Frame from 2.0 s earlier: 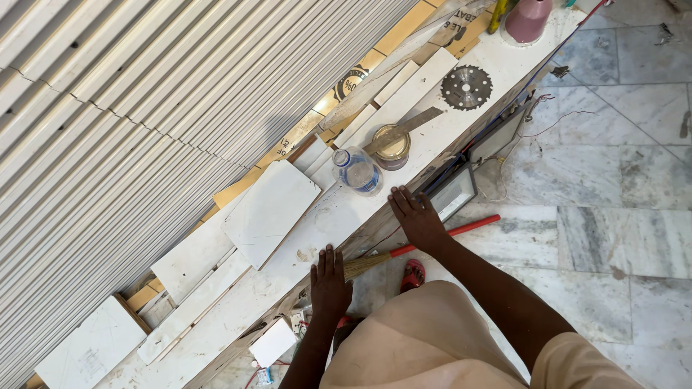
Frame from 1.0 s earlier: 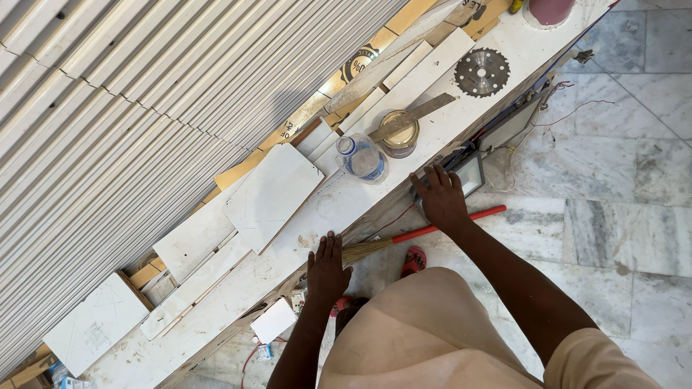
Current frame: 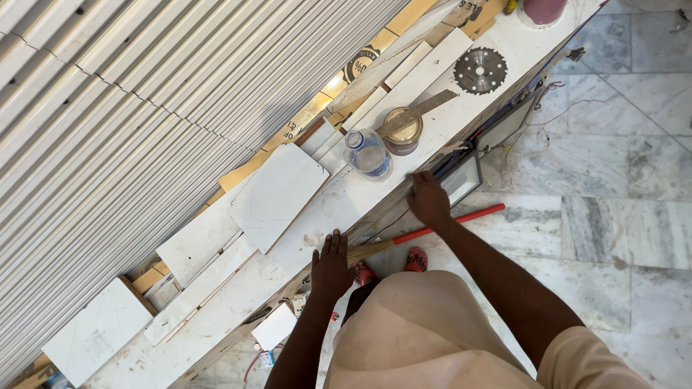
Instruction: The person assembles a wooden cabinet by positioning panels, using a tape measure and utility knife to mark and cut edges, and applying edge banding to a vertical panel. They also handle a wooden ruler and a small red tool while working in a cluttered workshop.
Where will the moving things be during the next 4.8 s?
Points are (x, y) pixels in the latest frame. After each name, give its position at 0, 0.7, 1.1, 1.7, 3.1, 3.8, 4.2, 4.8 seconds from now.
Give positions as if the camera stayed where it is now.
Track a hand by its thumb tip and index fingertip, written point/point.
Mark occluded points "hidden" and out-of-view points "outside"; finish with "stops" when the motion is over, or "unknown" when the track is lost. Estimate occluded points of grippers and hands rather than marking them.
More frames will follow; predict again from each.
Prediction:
left hand: (355, 268)/(343, 234) (362, 251)/(358, 215) (364, 245)/(363, 211) (361, 245)/(363, 211) (362, 247)/(363, 210) (361, 247)/(363, 211) (365, 246)/(364, 211) (380, 238)/(363, 210)
right hand: (412, 192)/(409, 176) (408, 198)/(405, 178) (409, 195)/(408, 175) (406, 200)/(404, 181) (403, 175)/(408, 185) (390, 188)/(394, 200) (391, 231)/(400, 232) (474, 228)/(479, 227)

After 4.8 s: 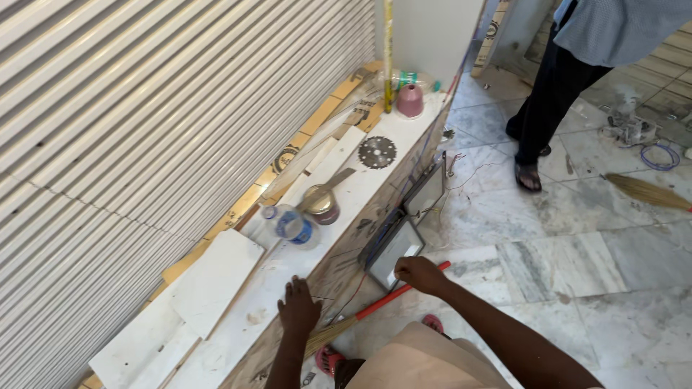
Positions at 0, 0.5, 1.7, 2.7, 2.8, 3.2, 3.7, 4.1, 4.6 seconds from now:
left hand: (321, 303)/(301, 279) (348, 274)/(319, 258) (660, 247)/(674, 280) outside outside outside outside outside outside
right hand: (397, 275)/(401, 273) (489, 286)/(488, 286) (629, 294)/(610, 292) outside outside outside outside outside outside

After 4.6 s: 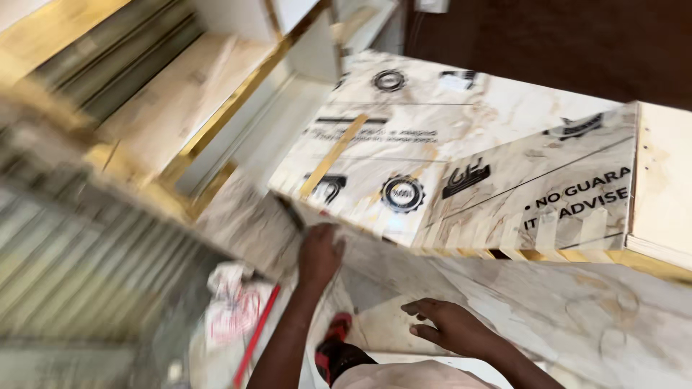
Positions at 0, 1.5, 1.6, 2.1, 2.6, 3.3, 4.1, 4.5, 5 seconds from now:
gold edge banding strip: (333, 156) (340, 148) (342, 149) (346, 148) (360, 160) (425, 234) (435, 220) (421, 208) (431, 208)
left hand: (342, 244)/(335, 230) (327, 187)/(321, 176) (326, 186)/(322, 176) (329, 179)/(324, 171) (352, 180)/(351, 177) (425, 217)/(431, 193) (424, 206)/(435, 181) (417, 222)/(429, 188) (426, 190)/(434, 170)
right hand: (413, 330)/(404, 307) (344, 283)/(353, 273) (349, 288)/(358, 277) (367, 301)/(376, 290) (370, 291)/(378, 282) (403, 274)/(400, 279) (414, 270)/(423, 271) (409, 260)/(417, 258) (415, 259)/(426, 260)

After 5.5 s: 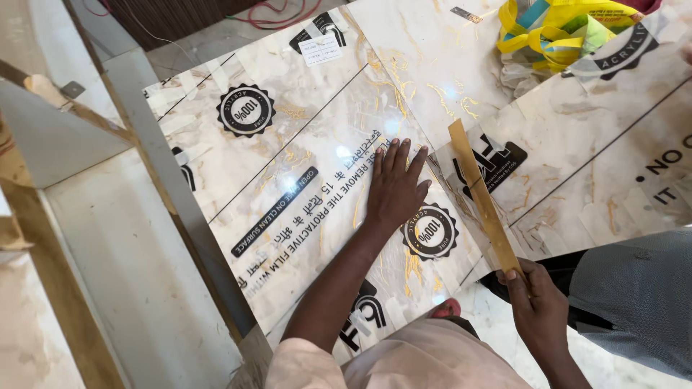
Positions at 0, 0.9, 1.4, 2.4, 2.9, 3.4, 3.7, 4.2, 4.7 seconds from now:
gold edge banding strip: (486, 205) (486, 181) (466, 211) (444, 231) (484, 199) (480, 203) (480, 214) (506, 283) (500, 275)
left hand: (428, 184)/(423, 151) (413, 170)/(406, 153) (412, 167)/(405, 146) (412, 169)/(410, 146) (462, 263)/(465, 238) (427, 189)/(424, 160) (441, 236)/(448, 210) (449, 258)/(458, 227) (450, 255)/(455, 222)
right hand: (510, 271)/(511, 264) (513, 253)/(523, 251) (501, 258)/(505, 259) (474, 263)/(477, 257) (516, 259)/(519, 252) (509, 268)/(517, 250) (515, 285)/(525, 260) (544, 343)/(542, 313) (538, 333)/(538, 307)

